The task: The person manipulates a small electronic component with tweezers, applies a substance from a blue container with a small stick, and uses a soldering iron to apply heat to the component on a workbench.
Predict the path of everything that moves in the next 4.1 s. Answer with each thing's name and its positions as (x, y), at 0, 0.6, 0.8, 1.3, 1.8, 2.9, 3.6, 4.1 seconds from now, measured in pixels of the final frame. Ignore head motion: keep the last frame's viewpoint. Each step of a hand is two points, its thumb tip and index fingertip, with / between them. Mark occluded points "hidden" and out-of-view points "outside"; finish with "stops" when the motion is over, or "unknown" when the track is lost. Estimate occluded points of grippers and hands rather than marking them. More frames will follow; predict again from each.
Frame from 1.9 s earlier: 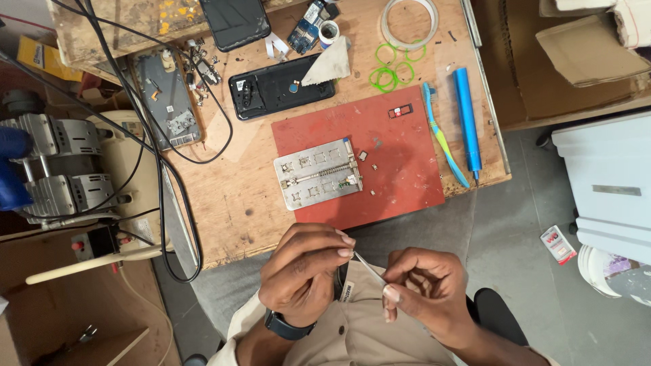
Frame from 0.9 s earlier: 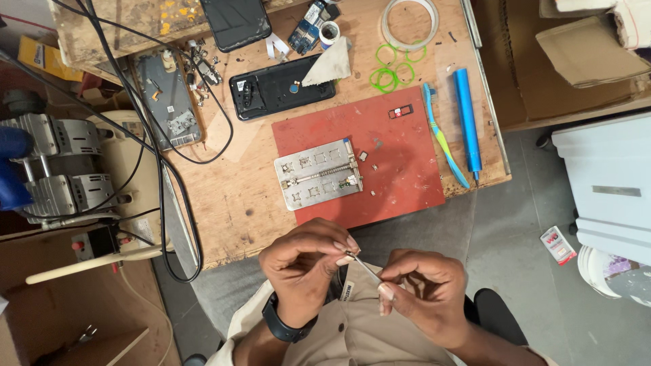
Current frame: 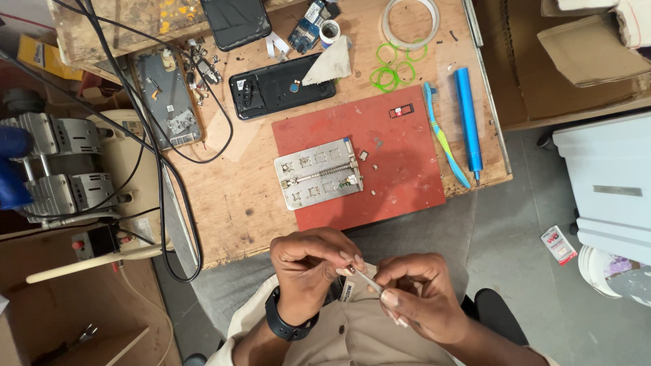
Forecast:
metal tweezers: (381, 291) (378, 287) (378, 287) (381, 295) (381, 301) (392, 306) (404, 291) (434, 157)
tiny silver electronic component: (351, 266) (348, 265) (348, 266) (351, 276) (350, 281) (353, 280) (353, 265) (328, 224)
left hand: (344, 266)/(345, 263) (348, 262)/(344, 260) (348, 263)/(344, 262) (350, 266)/(345, 271) (344, 274)/(344, 274) (347, 277)/(347, 277) (349, 265)/(346, 260) (315, 222)/(318, 218)
right hand: (389, 294)/(379, 287) (380, 292)/(375, 277) (380, 288)/(378, 275) (386, 300)/(376, 287) (384, 305)/(371, 298) (395, 303)/(378, 304) (410, 283)/(387, 285) (432, 162)/(433, 146)

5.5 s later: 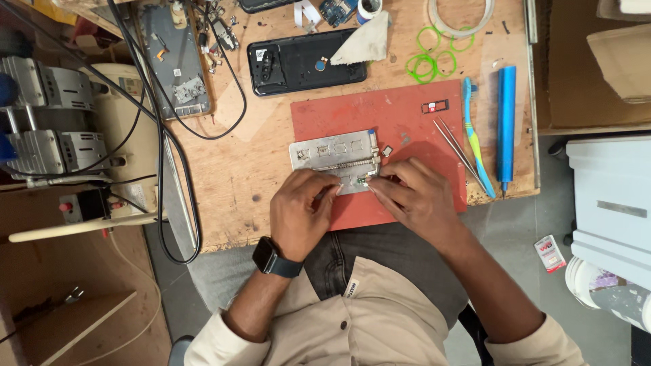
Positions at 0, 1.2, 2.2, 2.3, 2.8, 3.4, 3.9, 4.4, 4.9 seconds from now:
metal tweezers: (460, 154) (460, 154) (460, 154) (460, 154) (460, 154) (460, 154) (460, 154) (471, 144) (401, 187)
tiny silver electronic component: (340, 187) (365, 184) (366, 183) (366, 183) (364, 182) (363, 181) (369, 213) (329, 197) (310, 226)
left hand: (335, 189)/(334, 182) (360, 191)/(356, 181) (359, 190)/(358, 180) (359, 191)/(358, 181) (355, 188)/(357, 174) (343, 185)/(350, 167) (359, 224)/(371, 214) (323, 202)/(320, 199) (306, 231)/(294, 237)
right hand: (374, 188)/(372, 179) (371, 188)/(371, 177) (373, 187)/(373, 175) (374, 188)/(373, 176) (372, 188)/(371, 176) (370, 188)/(370, 180) (381, 222)/(378, 212) (477, 156)/(485, 151) (404, 199)/(400, 192)

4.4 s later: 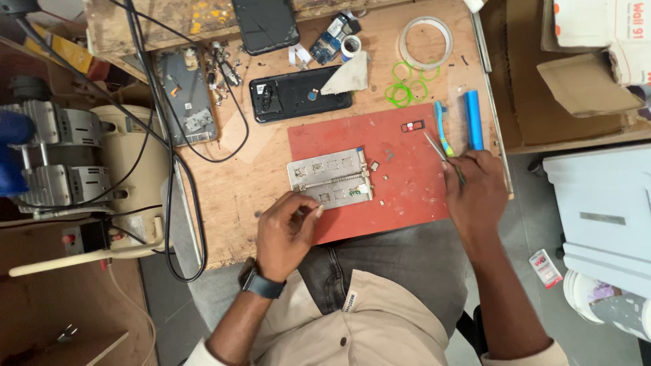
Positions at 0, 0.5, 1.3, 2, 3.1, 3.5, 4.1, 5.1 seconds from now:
metal tweezers: (444, 158) (386, 199) (406, 180) (396, 204) (415, 219) (417, 213) (405, 204) (334, 205)
tiny silver electronic component: (321, 207) (306, 236) (333, 219) hidden (329, 209) stops
small round blue container: hidden hidden hidden hidden outside outside (253, 220) (258, 218)
silver metal circuit board holder: (329, 180) (329, 183) (317, 161) stops
left hand: (316, 210)/(313, 207) (301, 239)/(291, 244) (325, 220)/(325, 215) (324, 231)/(322, 221) outside outside (267, 232)/(239, 198) (272, 234)/(248, 195)
right hand: (447, 165)/(453, 160) (388, 205)/(384, 200) (405, 189)/(402, 183) (393, 208)/(391, 199) (397, 231)/(403, 224) (407, 219)/(403, 210) (385, 210)/(384, 198) (306, 208)/(301, 200)

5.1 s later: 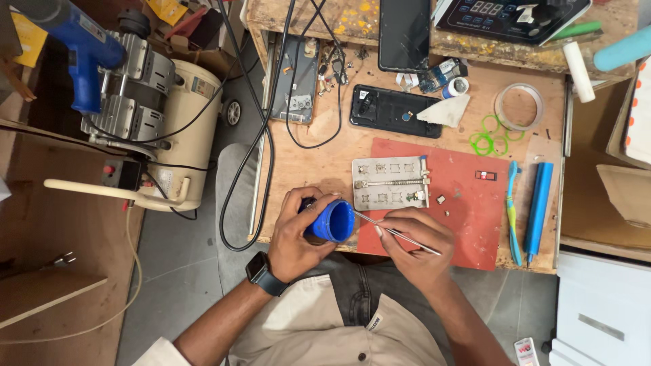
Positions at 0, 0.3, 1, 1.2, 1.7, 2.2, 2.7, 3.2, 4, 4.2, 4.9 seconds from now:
metal tweezers: (398, 234) (407, 228) (402, 226) (408, 224) (407, 229) (422, 232) (429, 283) (414, 275) (438, 258) (432, 255) (417, 256)
small round blue container: (332, 221) (332, 220) (334, 220) (334, 220) (334, 220) (329, 216) (321, 202) stops
left hand: (338, 240)/(337, 196) (341, 238)/(336, 195) (340, 240)/(339, 197) (338, 240)/(340, 198) (337, 240)/(340, 198) (339, 233)/(326, 188) (361, 250)/(368, 229) (371, 264)/(384, 236) stops
right hand: (383, 228)/(385, 220) (392, 226)/(393, 219) (386, 221)/(387, 217) (391, 219)/(392, 215) (389, 224)/(391, 219) (408, 230)/(407, 227) (421, 274)/(427, 269) (404, 265)/(413, 266) (433, 260)/(441, 246) (430, 255)/(433, 250) (417, 259)/(419, 252)

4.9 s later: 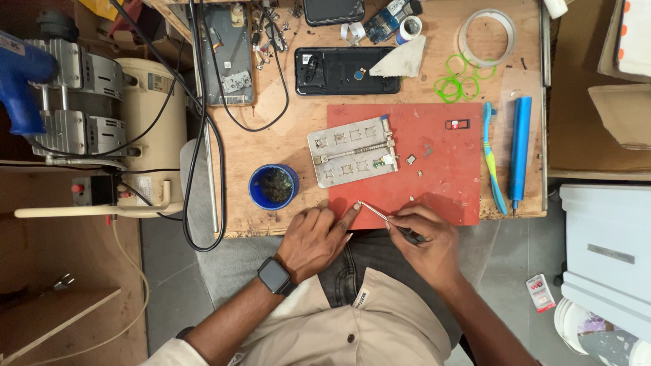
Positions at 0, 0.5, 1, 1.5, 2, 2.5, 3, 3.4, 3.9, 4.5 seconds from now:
right hand: (391, 224)/(392, 217) (390, 222)/(392, 216) (391, 223)/(392, 215) (392, 222)/(390, 214) (393, 223)/(390, 214) (394, 221)/(392, 213) (393, 221)/(391, 213) (393, 220)/(391, 212) (394, 220)/(391, 212) (400, 214)/(396, 202)

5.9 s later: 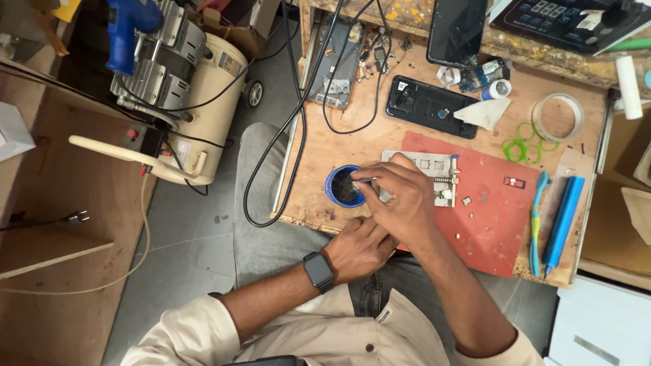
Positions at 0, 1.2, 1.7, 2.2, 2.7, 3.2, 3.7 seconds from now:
metal tweezers: (372, 183) (456, 261) (453, 260) (453, 260) (453, 260) (453, 260) (508, 266)
left hand: (385, 249)/(391, 236) (396, 253)/(418, 225) (396, 256)/(415, 226) (396, 256)/(415, 226) (396, 256)/(415, 226) (395, 256)/(415, 227) (403, 262)/(414, 238)
right hand: (358, 183)/(358, 176) (449, 261)/(459, 261) (446, 259)/(456, 260) (448, 259)/(457, 259) (445, 260)/(453, 258) (448, 261)/(456, 260) (491, 262)/(505, 256)

